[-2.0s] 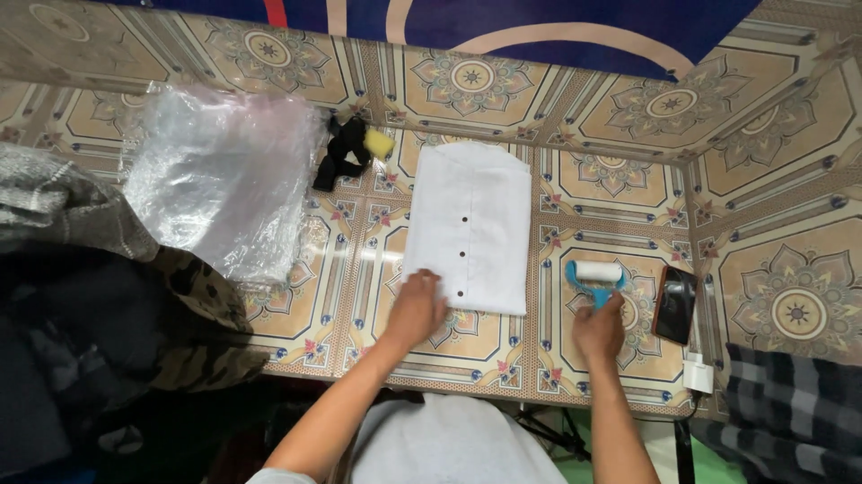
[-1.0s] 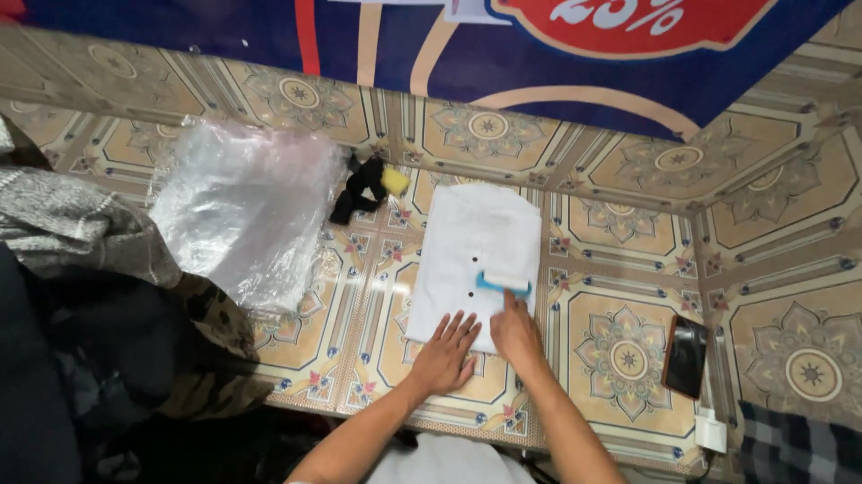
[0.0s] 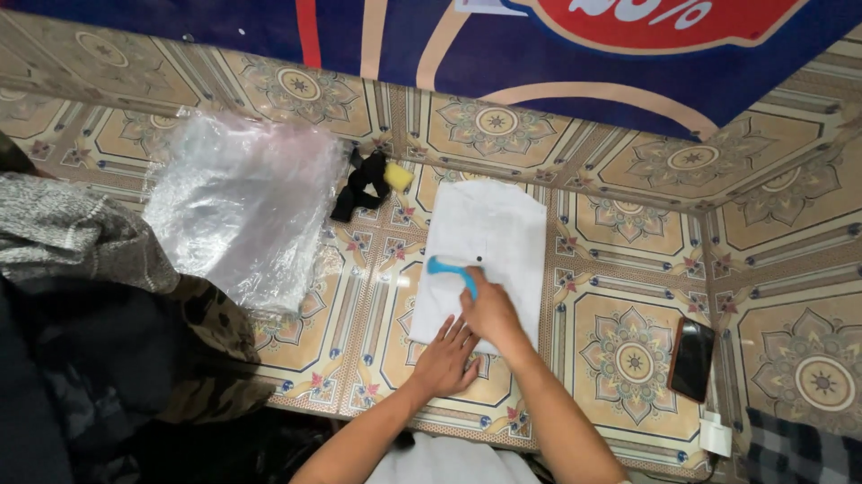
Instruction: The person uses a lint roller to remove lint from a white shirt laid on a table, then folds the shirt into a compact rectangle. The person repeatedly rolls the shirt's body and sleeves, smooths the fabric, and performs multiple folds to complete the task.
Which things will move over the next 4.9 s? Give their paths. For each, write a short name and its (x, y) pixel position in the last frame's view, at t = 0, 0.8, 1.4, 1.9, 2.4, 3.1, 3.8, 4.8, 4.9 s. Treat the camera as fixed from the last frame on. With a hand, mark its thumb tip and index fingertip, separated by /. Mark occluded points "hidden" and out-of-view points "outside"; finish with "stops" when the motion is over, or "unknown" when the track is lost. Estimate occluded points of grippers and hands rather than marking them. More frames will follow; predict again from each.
blue lint roller: (455, 270) (457, 202) (450, 208) (433, 304) (447, 211) (481, 324) (523, 274) (484, 274) (486, 254)
left hand: (481, 359)/(482, 331) (455, 359)/(456, 322) (451, 361)/(455, 327) (417, 349)/(424, 328) (412, 350)/(420, 331) (407, 346)/(415, 334) (471, 370)/(478, 340) stops
right hand: (468, 289)/(466, 269) (453, 221)/(459, 207) (447, 228)/(454, 213) (434, 317)/(445, 302) (443, 230)/(451, 216) (510, 334)/(490, 318) (514, 301)/(520, 284) (481, 293)/(485, 279) (481, 275)/(487, 258)

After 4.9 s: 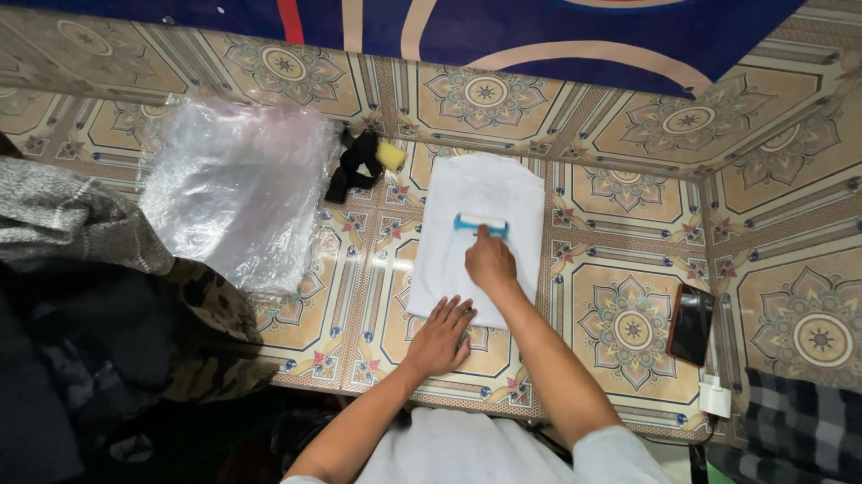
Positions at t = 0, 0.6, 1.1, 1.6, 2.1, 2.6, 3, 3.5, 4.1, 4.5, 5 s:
white button-up shirt: (478, 241) (478, 241) (478, 241) (478, 241) (478, 241) (478, 241) (478, 241) (481, 266) (479, 258) stops
blue lint roller: (481, 227) (504, 197) (601, 244) (605, 252) stops
left hand: (469, 341)/(476, 313) (467, 341)/(473, 313) (467, 339)/(475, 312) (450, 338)/(462, 314) (424, 323)/(427, 307) (419, 316)/(422, 308) (423, 334)/(420, 330) (425, 279)/(431, 285) (433, 217)/(428, 214) (429, 220)/(425, 203) (471, 236)/(466, 211)
right hand: (476, 249)/(482, 232) (498, 216)/(504, 200) (595, 276)/(607, 252) (483, 320)/(484, 301) (496, 329)/(498, 309) (511, 330)/(508, 315) (518, 342)/(511, 334) (548, 295)/(543, 289) (532, 237)/(538, 234) (536, 241)/(538, 240) (506, 237)/(507, 216)

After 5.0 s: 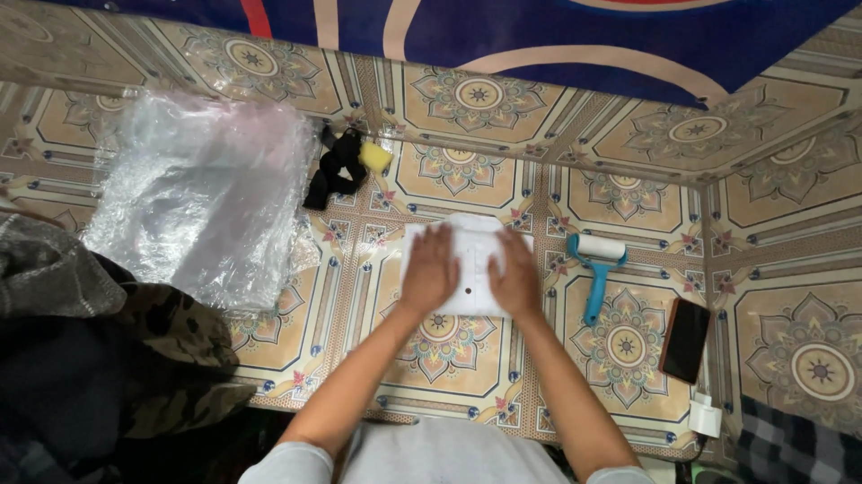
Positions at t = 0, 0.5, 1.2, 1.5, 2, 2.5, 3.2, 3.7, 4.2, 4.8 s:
blue lint roller: (598, 265) (598, 265) (598, 265) (582, 260) (470, 257) (459, 256) (433, 243) (431, 255) (440, 344) (503, 286)
left hand: (456, 258)/(452, 229) (462, 269)/(444, 236) (421, 273)/(397, 239) (413, 286)/(401, 275) (403, 303)/(401, 306) (396, 308)/(399, 310) (395, 314)/(396, 317) (396, 310)/(398, 313) (393, 313)/(395, 316) (474, 353)/(477, 319)
right hand: (494, 258)/(496, 235) (478, 272)/(491, 246) (584, 293)/(627, 277) (576, 292)/(584, 285) (468, 286)/(486, 274) (452, 282)/(473, 270) (426, 270)/(445, 261) (422, 281)/(442, 273) (434, 372)/(453, 368) (498, 318)/(516, 311)

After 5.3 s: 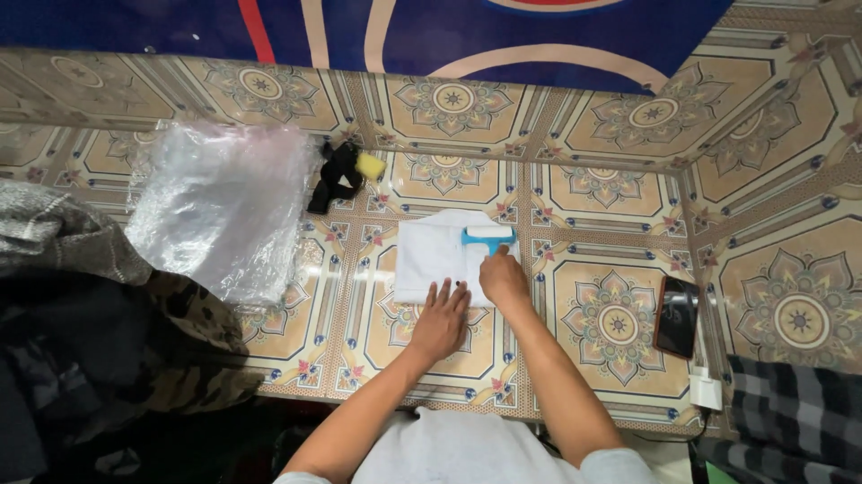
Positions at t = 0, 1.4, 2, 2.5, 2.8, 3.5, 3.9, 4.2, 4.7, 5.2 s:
blue lint roller: (489, 241) (477, 261) (492, 253) (477, 257) (447, 282) (533, 269) (431, 243) (479, 244) (507, 251) (491, 280)
left hand: (462, 322)/(470, 295) (408, 276)/(396, 259) (406, 270)/(402, 279) (407, 274)/(400, 284) (405, 278)/(400, 284) (404, 277)/(399, 283) (405, 277)/(401, 282) (405, 278)/(401, 282) (403, 278)/(399, 282) (402, 281)/(394, 275)
right hand: (490, 257)/(505, 253) (504, 277)/(501, 263) (520, 265)/(513, 249) (510, 274)/(497, 255) (479, 294)/(469, 277) (564, 282)/(557, 265) (457, 251)/(449, 237) (508, 254)/(501, 240) (537, 263)/(531, 246) (522, 293)/(513, 275)

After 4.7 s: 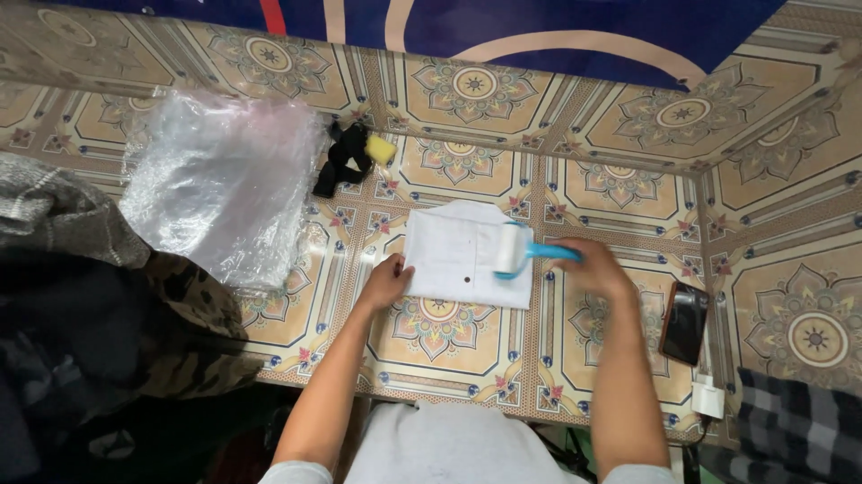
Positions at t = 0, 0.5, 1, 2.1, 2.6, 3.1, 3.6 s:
white button-up shirt: (467, 255) (467, 255) (467, 255) (474, 283) (463, 285) stops
blue lint roller: (525, 250) (506, 279) (581, 275) (589, 282) (589, 282) (589, 282) (586, 291)
left hand: (412, 270)/(408, 273) (411, 273)/(402, 266) (424, 293)/(405, 266) (409, 230)/(408, 221) (456, 286)/(453, 257) (422, 280)/(410, 251) (407, 277)/(399, 283)
right hand: (554, 263)/(548, 245) (536, 293)/(527, 274) (594, 293)/(602, 269) (532, 243)/(549, 224) (475, 285)/(483, 261) (544, 278)/(552, 255) (594, 312)/(603, 297)

